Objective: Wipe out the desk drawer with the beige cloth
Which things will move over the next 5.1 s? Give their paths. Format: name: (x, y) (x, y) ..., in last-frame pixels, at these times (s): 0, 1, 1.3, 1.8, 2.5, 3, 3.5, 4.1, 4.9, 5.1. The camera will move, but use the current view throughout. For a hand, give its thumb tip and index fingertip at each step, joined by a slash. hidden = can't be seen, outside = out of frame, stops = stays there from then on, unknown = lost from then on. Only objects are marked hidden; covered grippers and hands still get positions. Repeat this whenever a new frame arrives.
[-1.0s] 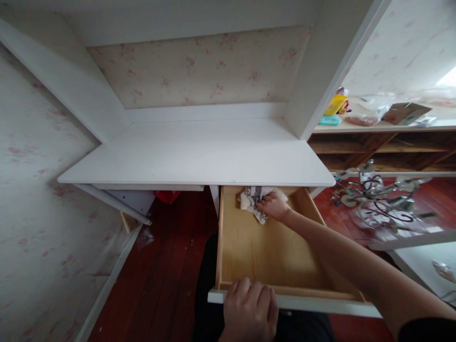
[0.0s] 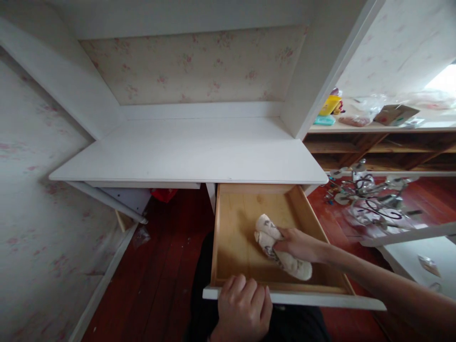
beige patterned cloth: (280, 248) (208, 202) (210, 203) (226, 265) (357, 239) (299, 217) (289, 198) (357, 241) (236, 246) (315, 248)
wooden desk drawer with white front: (271, 243) (265, 243) (264, 242) (271, 240) (277, 238) (273, 239) (273, 237) (269, 224) (271, 218) (271, 218)
left hand: (263, 289)/(260, 302) (259, 292)/(260, 299) (251, 305)/(259, 304) (220, 297)/(230, 290) (242, 277)/(243, 281) (240, 276)/(241, 284) (239, 269)/(241, 274) (240, 249)/(241, 251) (207, 257)/(204, 250) (237, 264)/(235, 250)
right hand: (277, 248)/(273, 245) (216, 218)/(205, 210) (212, 218)/(207, 209) (234, 288)/(229, 280) (375, 259)/(350, 242) (319, 235)/(300, 228) (303, 209)/(290, 201) (385, 267)/(373, 239) (241, 268)/(227, 257) (324, 278)/(302, 255)

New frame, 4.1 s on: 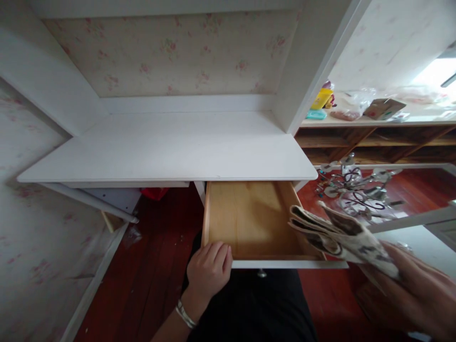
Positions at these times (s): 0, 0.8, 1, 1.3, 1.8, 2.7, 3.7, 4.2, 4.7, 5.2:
beige patterned cloth: (342, 237) (223, 247) (302, 246) (310, 250) (325, 256) (272, 194) (239, 187) (261, 191) (280, 194) (250, 188)
wooden desk drawer with white front: (256, 223) (259, 217) (259, 217) (259, 217) (256, 200) (246, 190) stops
left hand: (227, 250)/(228, 252) (191, 261)/(186, 255) (223, 265)/(221, 253) (227, 251)/(232, 233) (226, 208)/(235, 194) (203, 162)/(201, 156) stops
right hand: (368, 263)/(358, 236) (227, 270)/(213, 259) (310, 275)/(288, 254) unknown

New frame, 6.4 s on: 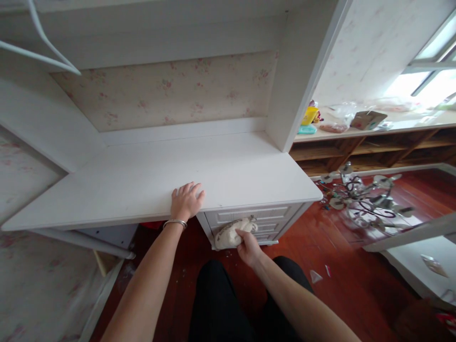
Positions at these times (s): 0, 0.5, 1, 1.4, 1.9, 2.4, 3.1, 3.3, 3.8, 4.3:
beige patterned cloth: (234, 234) (215, 229) (257, 227) (232, 237) (213, 235) (274, 225) (207, 229) (213, 232) (281, 224) (275, 212)
right hand: (236, 230)/(238, 226) (223, 228)/(225, 221) (268, 224)/(270, 219) (238, 232)/(237, 226) (223, 230)/(224, 223) (285, 220)/(287, 212) (216, 225)/(218, 218) (217, 230)/(221, 222) (285, 219)/(291, 215) (287, 208)/(287, 196)

